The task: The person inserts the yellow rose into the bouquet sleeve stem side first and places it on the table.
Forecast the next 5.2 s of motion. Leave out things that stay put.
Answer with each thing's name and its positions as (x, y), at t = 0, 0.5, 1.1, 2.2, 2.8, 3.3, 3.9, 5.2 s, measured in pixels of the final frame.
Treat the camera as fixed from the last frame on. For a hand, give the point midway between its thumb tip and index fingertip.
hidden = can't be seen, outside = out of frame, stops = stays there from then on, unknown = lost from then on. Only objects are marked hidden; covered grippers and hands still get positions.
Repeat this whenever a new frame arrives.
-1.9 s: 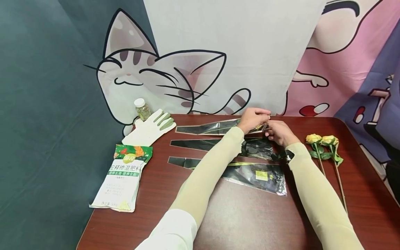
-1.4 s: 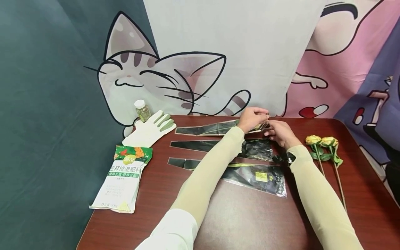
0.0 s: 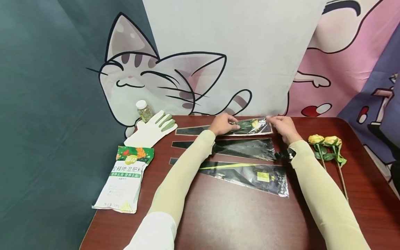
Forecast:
black bouquet sleeve: (231, 147) (231, 147) (231, 147) (231, 147) (236, 152) (237, 152) stops
left hand: (240, 125) (236, 127) (233, 128) (238, 139) (243, 150) stops
right hand: (267, 120) (270, 119) (273, 118) (273, 137) (266, 145) (266, 145) (274, 149) (271, 145)

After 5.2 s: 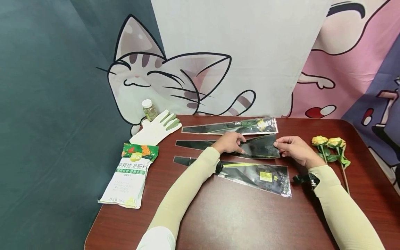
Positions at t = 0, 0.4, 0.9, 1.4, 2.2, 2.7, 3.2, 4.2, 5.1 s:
black bouquet sleeve: (242, 148) (235, 149) (226, 147) stops
left hand: (246, 148) (253, 149) (266, 144) (268, 143) (267, 141) (269, 143) (265, 141) (267, 144) (268, 144)
right hand: (274, 146) (275, 146) (274, 145) (271, 145) (271, 146) (273, 148) (273, 150) (277, 149) (312, 159)

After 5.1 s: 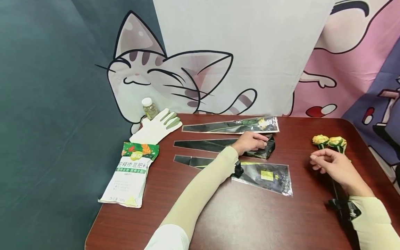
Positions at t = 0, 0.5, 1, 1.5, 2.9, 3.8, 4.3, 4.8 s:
yellow rose: (323, 146) (323, 146) (326, 157) (327, 157) (307, 129) (308, 118) (307, 119) (306, 121)
right hand: (313, 158) (331, 168) (334, 174) (331, 177) (299, 143) (292, 127) (291, 129) (287, 130)

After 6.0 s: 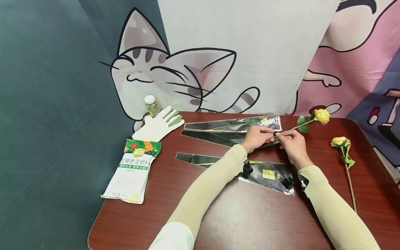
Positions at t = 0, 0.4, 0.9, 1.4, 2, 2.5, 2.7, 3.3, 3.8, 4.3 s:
yellow rose: (300, 126) (300, 125) (300, 123) (299, 127) (297, 127) (296, 129) (294, 129) (289, 129) stops
right hand: (280, 134) (282, 130) (286, 128) (285, 131) (287, 128) (288, 130) (286, 130) (283, 130) (294, 129) (297, 128)

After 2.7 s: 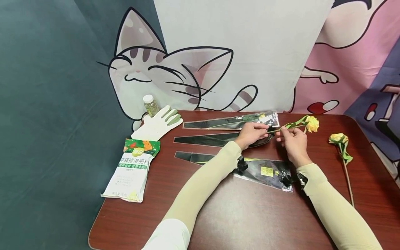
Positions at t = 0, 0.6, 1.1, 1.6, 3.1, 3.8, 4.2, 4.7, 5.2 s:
yellow rose: (291, 126) (286, 126) (288, 126) (287, 125) (276, 129) stops
right hand: (284, 128) (280, 128) (291, 126) (295, 125) (279, 130) (276, 131) (286, 126) stops

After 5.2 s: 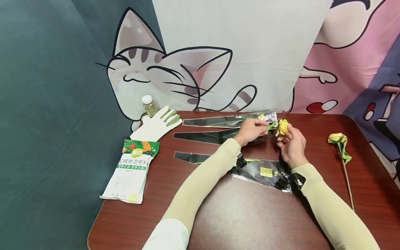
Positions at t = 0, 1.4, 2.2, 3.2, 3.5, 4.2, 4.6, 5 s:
yellow rose: (273, 127) (274, 130) (271, 133) (267, 138) (266, 139) (264, 141) stops
left hand: (269, 126) (271, 128) (271, 128) (272, 128) (272, 129) (273, 130) (274, 130) (278, 130)
right hand: (288, 126) (280, 129) (277, 130) (271, 132) (269, 133) (267, 136) (266, 138) (271, 136)

